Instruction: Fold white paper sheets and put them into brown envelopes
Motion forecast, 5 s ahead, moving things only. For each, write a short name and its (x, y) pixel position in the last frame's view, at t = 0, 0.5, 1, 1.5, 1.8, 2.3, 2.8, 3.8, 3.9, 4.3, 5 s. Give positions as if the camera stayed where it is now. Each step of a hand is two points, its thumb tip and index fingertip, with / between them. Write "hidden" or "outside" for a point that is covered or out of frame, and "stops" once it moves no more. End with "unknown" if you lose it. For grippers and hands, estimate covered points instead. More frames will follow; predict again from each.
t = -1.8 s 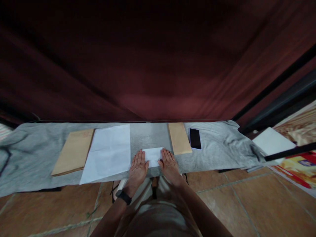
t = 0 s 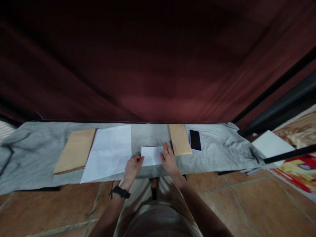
left hand: (143, 158)/(142, 163) (142, 157)/(142, 156) (160, 167)/(157, 154) (157, 173)/(157, 159) (157, 173)/(157, 159) (151, 166)/(150, 155) (154, 161)/(152, 151) (153, 159)/(154, 150) (153, 158)/(153, 149) (149, 159)/(147, 148) (147, 160)/(147, 150)
right hand: (162, 154)/(161, 145) (154, 162)/(152, 155) (156, 165)/(154, 156) (163, 165)/(162, 155) (163, 165)/(164, 155) (160, 167)/(159, 158) (157, 161)/(157, 154) (156, 158)/(154, 150) (155, 158)/(154, 150) (157, 158)/(158, 149) (161, 159)/(162, 150)

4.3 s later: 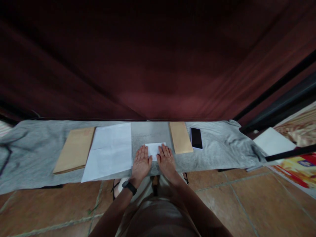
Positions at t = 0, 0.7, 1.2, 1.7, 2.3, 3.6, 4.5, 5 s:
brown paper envelope: (76, 149) (76, 149) (76, 149) (76, 149) (76, 149) (76, 149) (76, 148) (93, 151)
left hand: (150, 157)/(147, 146) (147, 158)/(147, 148) (146, 159)/(150, 149) (149, 162)/(147, 151) (148, 164)/(145, 152) (148, 158)/(144, 148) (78, 160)/(56, 160) unknown
right hand: (158, 156)/(159, 147) (162, 157)/(163, 148) (156, 159)/(154, 149) (160, 161)/(160, 151) (165, 164)/(166, 153) (161, 156)/(164, 145) stops

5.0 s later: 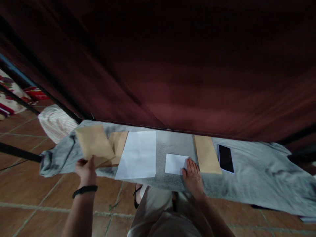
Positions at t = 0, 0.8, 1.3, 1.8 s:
brown paper envelope: (126, 151) (153, 162) (159, 167) (160, 171)
right hand: (184, 170)/(187, 160) (174, 173)/(170, 169) (175, 174)/(172, 172) (178, 175)/(175, 174)

